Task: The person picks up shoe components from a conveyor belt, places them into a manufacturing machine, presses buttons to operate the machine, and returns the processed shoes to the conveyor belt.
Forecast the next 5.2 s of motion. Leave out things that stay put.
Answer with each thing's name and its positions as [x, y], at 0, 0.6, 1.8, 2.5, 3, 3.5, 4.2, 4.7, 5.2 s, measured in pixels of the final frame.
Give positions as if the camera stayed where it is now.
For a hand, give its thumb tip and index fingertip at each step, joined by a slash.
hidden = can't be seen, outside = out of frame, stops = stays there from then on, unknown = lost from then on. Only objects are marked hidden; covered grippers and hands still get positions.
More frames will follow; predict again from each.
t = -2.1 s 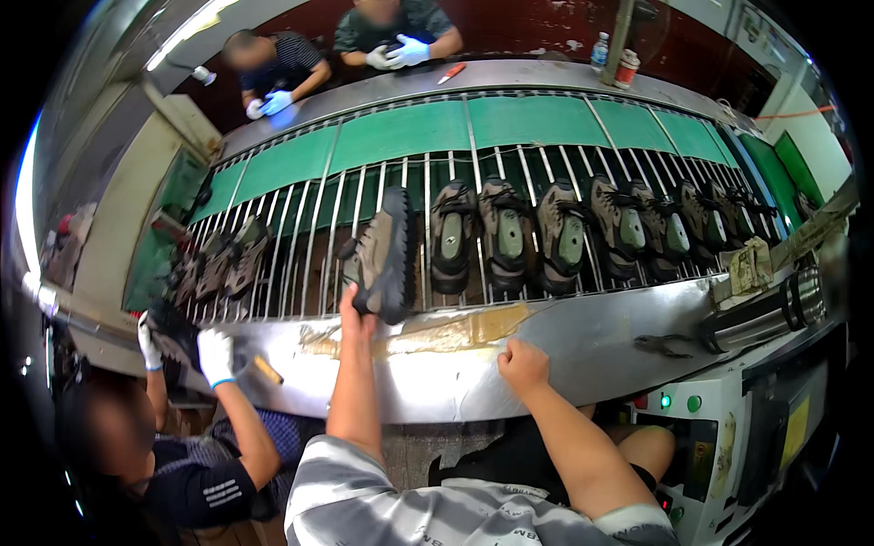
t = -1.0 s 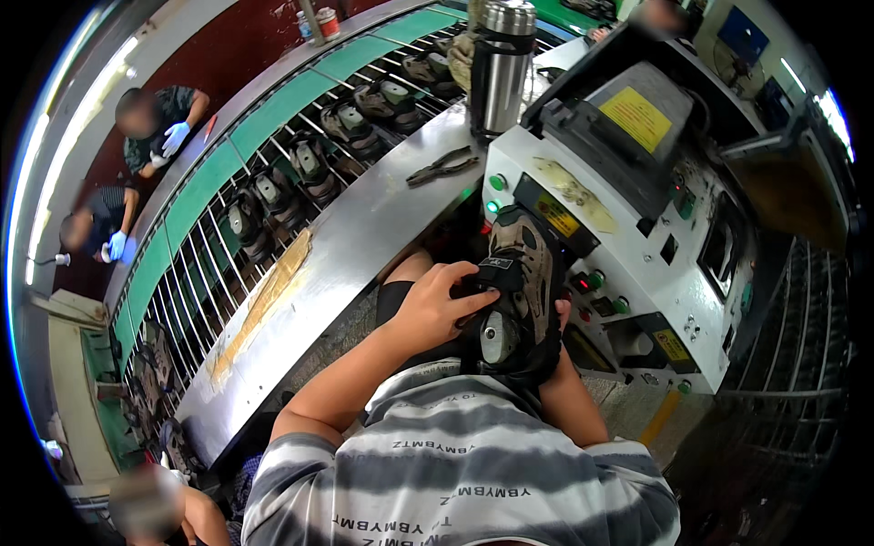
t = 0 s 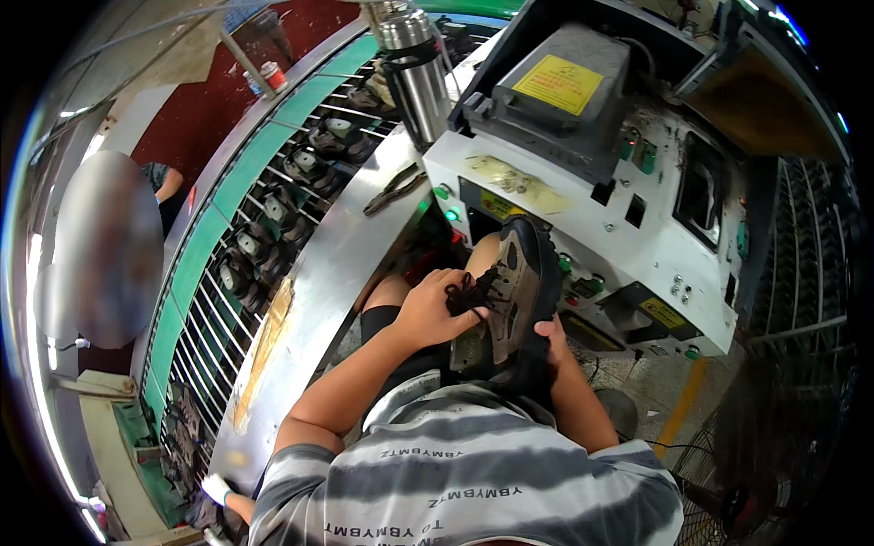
brown and black hiking shoe: [512, 303] [686, 271] [721, 170] [716, 168] [701, 180] [701, 180] hidden hidden hidden
brown and black hiking shoe: hidden hidden [563, 100] [563, 100] [563, 100] [563, 100] [578, 97] [503, 133] [259, 365]
left hand: [484, 312]/[470, 285] [416, 290]/[417, 291] [484, 323]/[484, 325] [530, 308]/[526, 311] [604, 306]/[597, 309] [402, 270]/[402, 270] [326, 346]/[328, 347] [360, 314]/[354, 298] [274, 384]/[259, 384]
right hand: [536, 327]/[521, 291] [700, 309]/[697, 265] [696, 208]/[719, 181] [708, 209]/[723, 195] [713, 355]/[704, 356] [552, 289]/[554, 287] [563, 79]/[604, 87] [514, 180]/[505, 160] [300, 355]/[296, 350]

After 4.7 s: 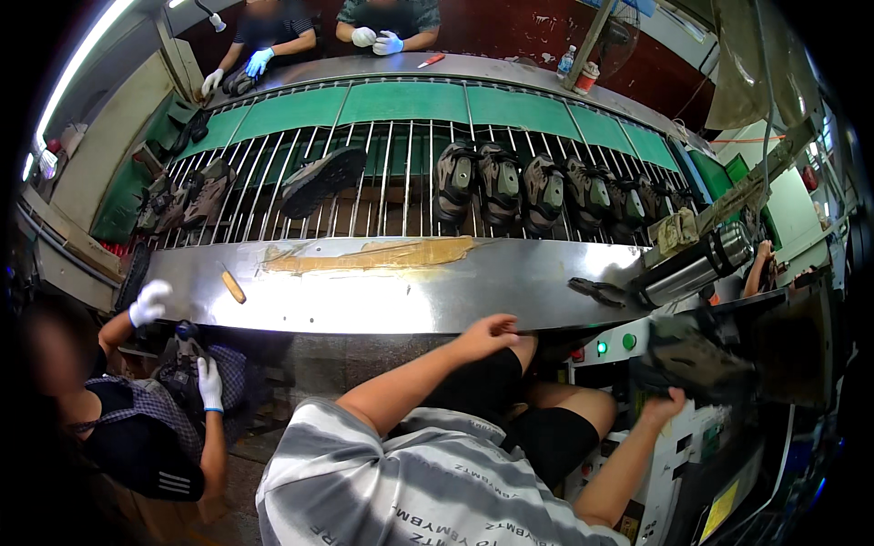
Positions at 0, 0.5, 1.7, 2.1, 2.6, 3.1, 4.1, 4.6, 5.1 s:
brown and black hiking shoe: [694, 360] [388, 259] [401, 181] stops
brown and black hiking shoe: [324, 182] [324, 182] [331, 175] [337, 161] [305, 270] [508, 352] [562, 441] [558, 443] [553, 449]
left hand: [512, 339]/[514, 319] [392, 297]/[372, 274] [330, 199]/[320, 167] [326, 190]/[317, 150] [272, 291]/[297, 279] [485, 366]/[511, 359] [540, 401]/[540, 395] [532, 424]/[537, 408] [535, 432]/[543, 423]
right hand: [671, 391]/[677, 373] [447, 312]/[440, 299] [485, 280]/[465, 317] [482, 279]/[464, 314] [467, 282]/[457, 310] [545, 374]/[514, 337] [582, 464]/[566, 425] stops

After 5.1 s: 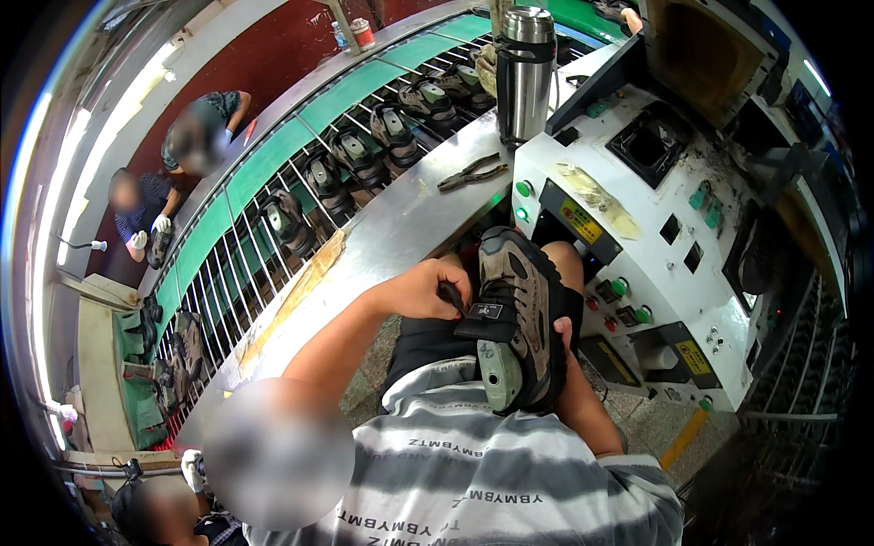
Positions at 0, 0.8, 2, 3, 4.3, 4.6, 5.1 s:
brown and black hiking shoe: [758, 254] [758, 254] [758, 254] [758, 253] [384, 223] [285, 341] [281, 272]
brown and black hiking shoe: [516, 321] [549, 308] [665, 148] [656, 138] hidden hidden hidden
left hand: [459, 317]/[461, 305] [477, 292]/[479, 290] [370, 301]/[371, 303] [427, 265]/[424, 263] [321, 304]/[344, 267] [287, 360]/[273, 355] [291, 285]/[269, 290]
right hand: [558, 313]/[514, 293] [593, 306]/[553, 266] [656, 114]/[679, 124] [752, 244]/[775, 244] [425, 296]/[412, 262] [390, 318]/[380, 299] [416, 227]/[420, 224]

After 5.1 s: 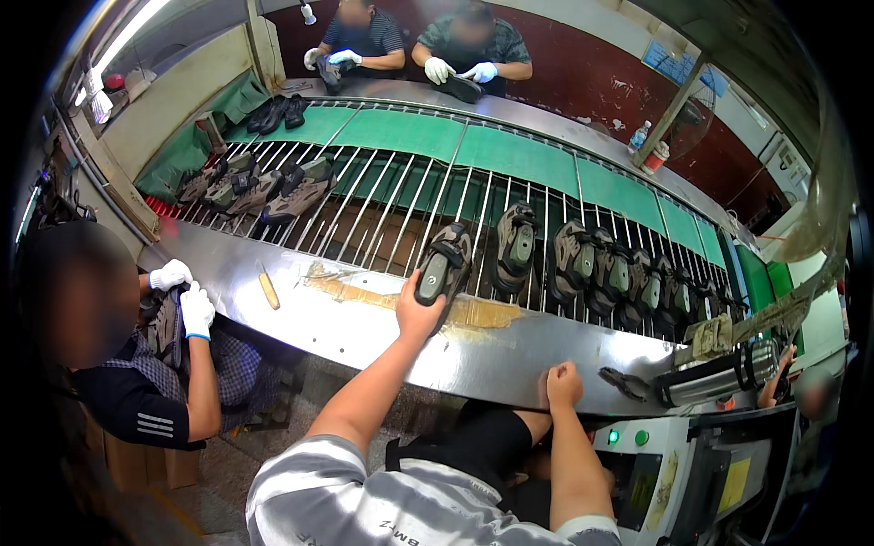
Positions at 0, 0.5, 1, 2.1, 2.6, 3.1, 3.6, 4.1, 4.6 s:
brown and black hiking shoe: [442, 273] [465, 235] [470, 240] stops
left hand: [440, 297]/[417, 271] [467, 255]/[449, 237] [467, 309]/[456, 286] [466, 353]/[459, 334] [466, 349]/[457, 331] [414, 251]/[400, 237] [377, 165]/[357, 156] [357, 161]/[348, 160] [360, 162]/[345, 165]
right hand: [556, 368]/[560, 369] [554, 371]/[557, 374] [552, 367]/[555, 371] [547, 373]/[548, 373] [500, 344]/[503, 343] [458, 308]/[465, 311] [455, 315]/[461, 319] [452, 316]/[458, 319] [447, 312]/[454, 315]

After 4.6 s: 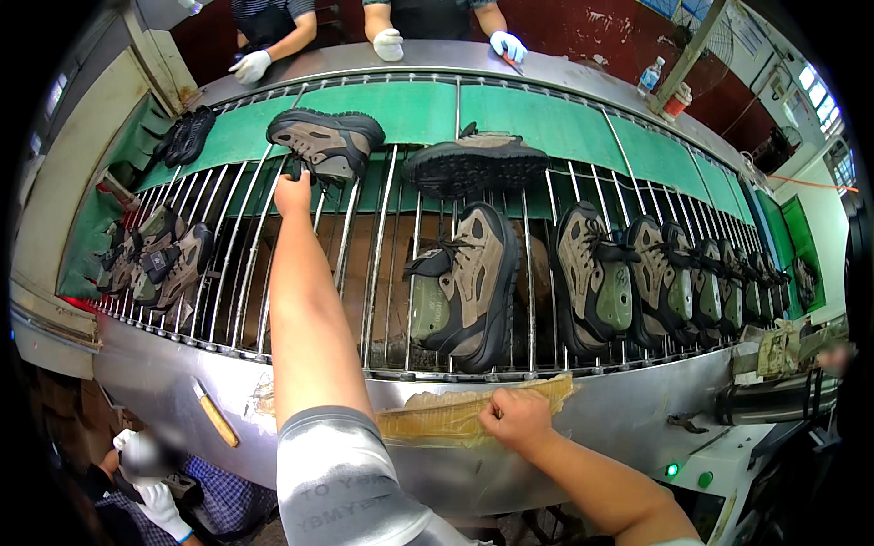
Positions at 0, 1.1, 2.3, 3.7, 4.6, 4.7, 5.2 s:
brown and black hiking shoe: [325, 143] [355, 525] outside outside hidden hidden hidden
left hand: [308, 171]/[290, 178] [271, 515]/[287, 499] outside [530, 508]/[529, 508] outside [631, 541]/[625, 539] [453, 472]/[459, 476]
right hand: [491, 404]/[502, 408] [462, 418]/[464, 413] outside unknown

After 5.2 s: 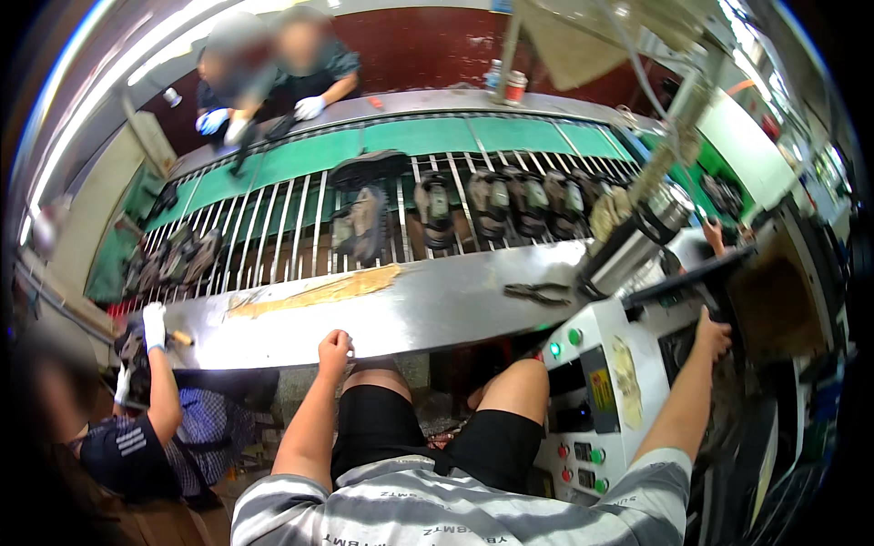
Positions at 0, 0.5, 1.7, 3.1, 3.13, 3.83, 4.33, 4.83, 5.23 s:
brown and black hiking shoe: [707, 341] [722, 372] [315, 287] [351, 223] stops
brown and black hiking shoe: [369, 169] [369, 169] [369, 169] [376, 161] [380, 162] [374, 143] [380, 244] [401, 404] [528, 415]
left hand: [346, 333]/[352, 339] [379, 336]/[381, 337] [319, 308]/[292, 294] [360, 170]/[346, 149] [363, 171]/[350, 149] [356, 143]/[358, 157] [345, 259]/[352, 266] [353, 352]/[386, 367] [443, 419]/[460, 385]
right hand: [705, 311]/[730, 330] [703, 364]/[724, 382] [425, 340]/[423, 334] [423, 289]/[426, 288] [423, 290]/[426, 289] [428, 279]/[432, 279] [412, 278]/[385, 249] [441, 435]/[430, 355] [551, 431]/[519, 400]

